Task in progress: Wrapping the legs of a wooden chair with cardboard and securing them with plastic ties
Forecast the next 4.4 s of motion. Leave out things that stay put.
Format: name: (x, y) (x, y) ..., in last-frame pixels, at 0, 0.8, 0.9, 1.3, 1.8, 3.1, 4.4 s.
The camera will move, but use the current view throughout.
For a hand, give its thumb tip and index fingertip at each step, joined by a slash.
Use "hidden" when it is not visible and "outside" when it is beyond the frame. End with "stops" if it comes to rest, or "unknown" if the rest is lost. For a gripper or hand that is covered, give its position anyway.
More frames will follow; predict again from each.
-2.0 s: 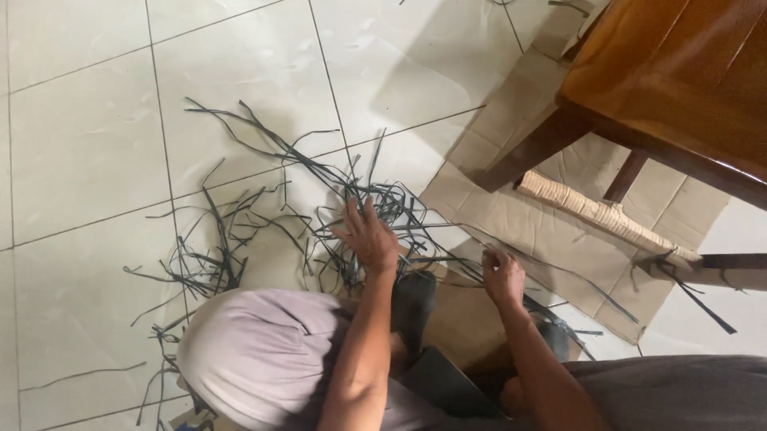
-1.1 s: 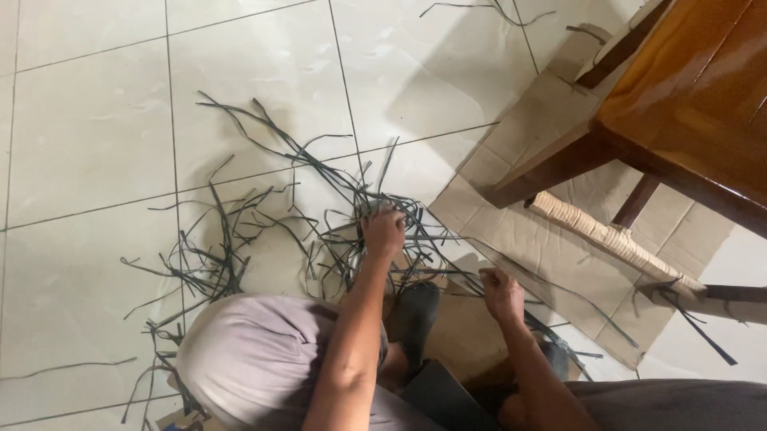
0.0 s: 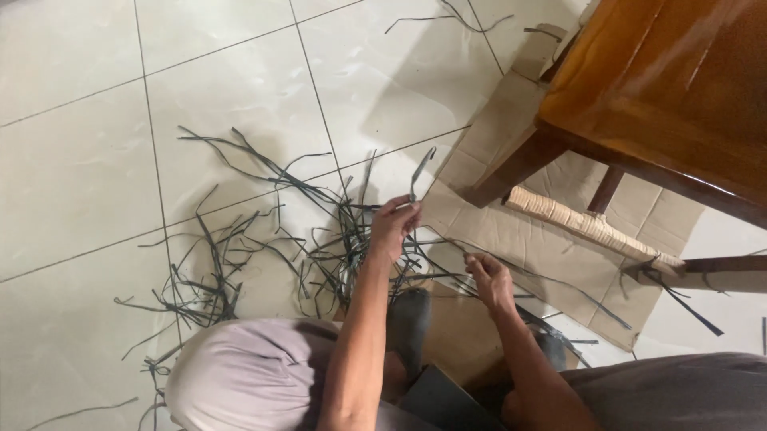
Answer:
short black plastic tie: (416, 180) (582, 266) (580, 277) (584, 282) (595, 267) (604, 255) (621, 247)
left hand: (419, 205)/(412, 198) (550, 271)/(555, 262) (573, 262)/(581, 258) (591, 251)/(612, 236) (597, 250)/(592, 242) (624, 243)/(607, 234) (616, 242)/(619, 244)
right hand: (471, 259)/(466, 256) (575, 268)/(573, 270) (575, 277)/(573, 280) (577, 289)/(575, 294) (601, 259)/(598, 256) (617, 246)/(605, 249) (622, 256)/(629, 257)

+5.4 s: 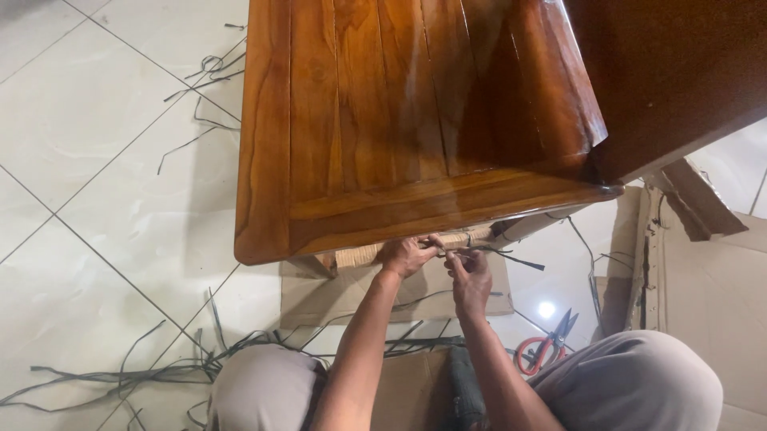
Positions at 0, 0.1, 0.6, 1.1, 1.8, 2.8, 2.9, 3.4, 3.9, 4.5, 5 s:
short black plastic tie: (448, 250) (443, 248) (438, 249) (441, 244) (435, 251) (434, 248) (434, 246) stops
left hand: (439, 248)/(438, 249) (438, 248)/(435, 247) (446, 245)/(435, 248) (434, 239)/(429, 238) (415, 244)/(415, 249) (428, 245)/(441, 239) (426, 248)/(438, 234) (435, 244)/(422, 249) (436, 242)/(417, 253) (432, 251)/(424, 252) (440, 243)/(420, 252)
right hand: (449, 252)/(458, 249) (450, 253)/(461, 254) (442, 259)/(436, 256) (450, 253)/(445, 249) (442, 275)/(437, 271) (433, 252)/(432, 247) (432, 249)/(432, 247) (437, 248)/(436, 250) (440, 246)/(440, 245) (442, 252)/(438, 249) (438, 246)/(437, 247)

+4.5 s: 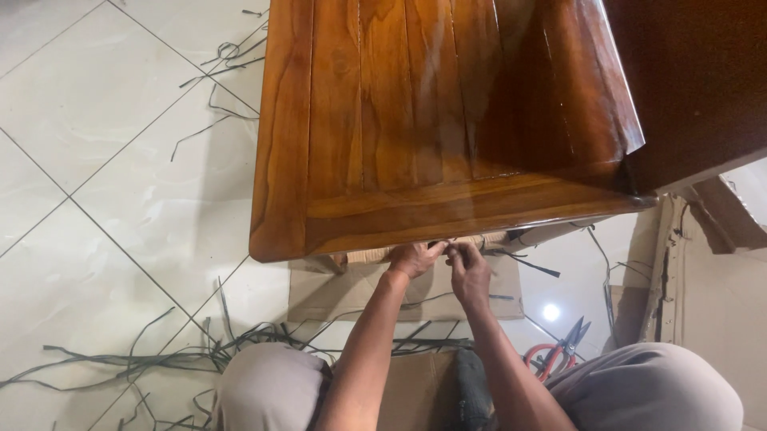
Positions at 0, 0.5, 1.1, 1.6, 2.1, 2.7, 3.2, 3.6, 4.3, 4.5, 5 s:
long black plastic tie: hidden hidden hidden hidden hidden hidden hidden hidden (268, 364) (243, 349) (246, 343)
left hand: (445, 251)/(437, 251) (454, 243)/(432, 251) (455, 239)/(428, 244) (449, 246)/(435, 239) (443, 243)/(441, 244) (417, 286)/(425, 278) (346, 344)/(347, 335) (319, 359)/(314, 352) (275, 355)/(275, 354) (256, 344)/(253, 345) (224, 334)/(227, 327)
right hand: (455, 252)/(451, 249) (451, 246)/(450, 247) (448, 246)/(448, 246) (452, 264)/(449, 267) (438, 292)/(434, 296) (409, 327)/(410, 329) (369, 349)/(373, 348) (348, 357)/(352, 354) (349, 357)/(354, 351) (351, 355)/(356, 347) (345, 354)/(349, 352)

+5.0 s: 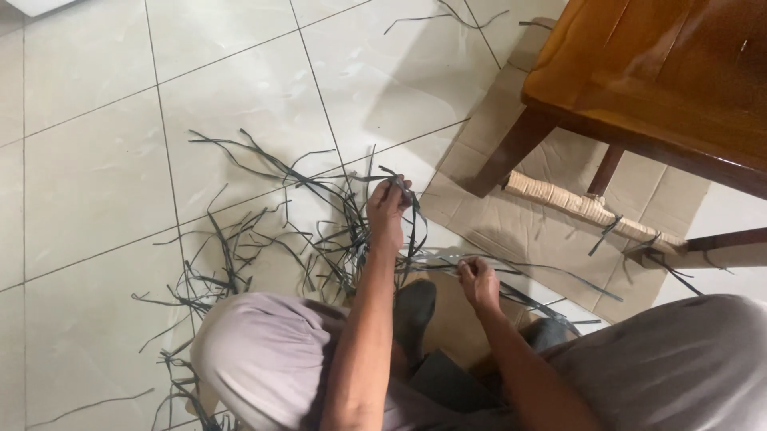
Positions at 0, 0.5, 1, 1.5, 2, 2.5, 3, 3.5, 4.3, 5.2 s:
long black plastic tie: (410, 198) (432, 194) stops
thin black plastic tie: hidden hidden hidden hidden (295, 239) (295, 239) (295, 239) (292, 250) (305, 247) (468, 257)
left hand: (401, 180)/(401, 178) (398, 230)/(400, 233) (361, 233)/(358, 230) (363, 233)/(361, 229) (344, 253)/(345, 249) (329, 288)/(310, 281) (325, 283)/(322, 282) (325, 284)/(321, 288) (324, 253)/(322, 257) (454, 271)/(453, 265)
right hand: (459, 264)/(459, 267) (459, 270)/(461, 271) (459, 279)/(462, 278) (450, 274)/(453, 273) (434, 268)/(437, 269) (412, 267)/(420, 268) (416, 269)/(422, 269) (424, 271)/(427, 270) (433, 273)/(436, 274) (502, 218)/(502, 224)

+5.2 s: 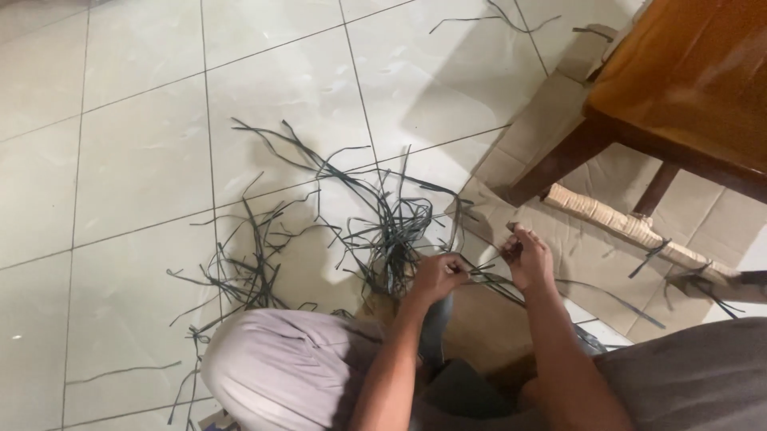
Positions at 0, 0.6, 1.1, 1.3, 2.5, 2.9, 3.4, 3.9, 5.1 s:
thin black plastic tie: (482, 263) (599, 253) (622, 246) (612, 241) (599, 216) (600, 196) (597, 201) (596, 197) (604, 202)
left hand: (469, 277)/(468, 271) (531, 255)/(541, 238) (565, 225)/(582, 206) (566, 224)/(575, 212) (568, 227)/(568, 217) (576, 219)/(572, 213) (581, 224)/(582, 220) (575, 227)/(580, 225) (584, 227)/(584, 224)
right hand: (521, 225)/(520, 231) (589, 267)/(591, 267) (583, 271)/(587, 271) (572, 265)/(577, 266) (565, 234)/(572, 236) (567, 229)/(571, 225) (577, 233)/(580, 235) (580, 222)/(580, 220) (597, 227)/(596, 227)

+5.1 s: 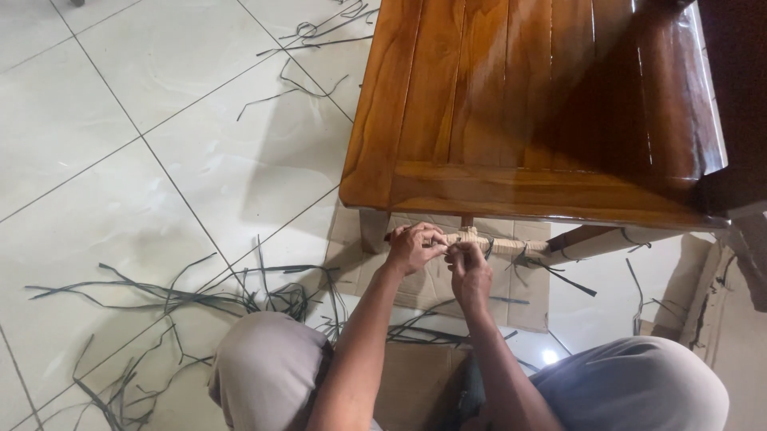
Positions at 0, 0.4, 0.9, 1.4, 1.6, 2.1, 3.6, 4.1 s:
thin black plastic tie: (443, 244) (444, 243) (442, 237) (435, 231) (431, 233) (431, 240) stops
left hand: (446, 251)/(446, 247) (445, 246)/(445, 244) (442, 234)/(443, 231) (443, 239)/(443, 235) (440, 232)/(441, 228) (420, 219)/(414, 224) (431, 239)/(424, 233) (434, 233)/(429, 234)
right hand: (455, 248)/(454, 248) (453, 248)/(452, 249) (454, 242)/(451, 246) (448, 237)/(444, 241) (442, 234)/(440, 238) (436, 260)/(433, 270) (442, 271)/(438, 278) (441, 274)/(436, 278)

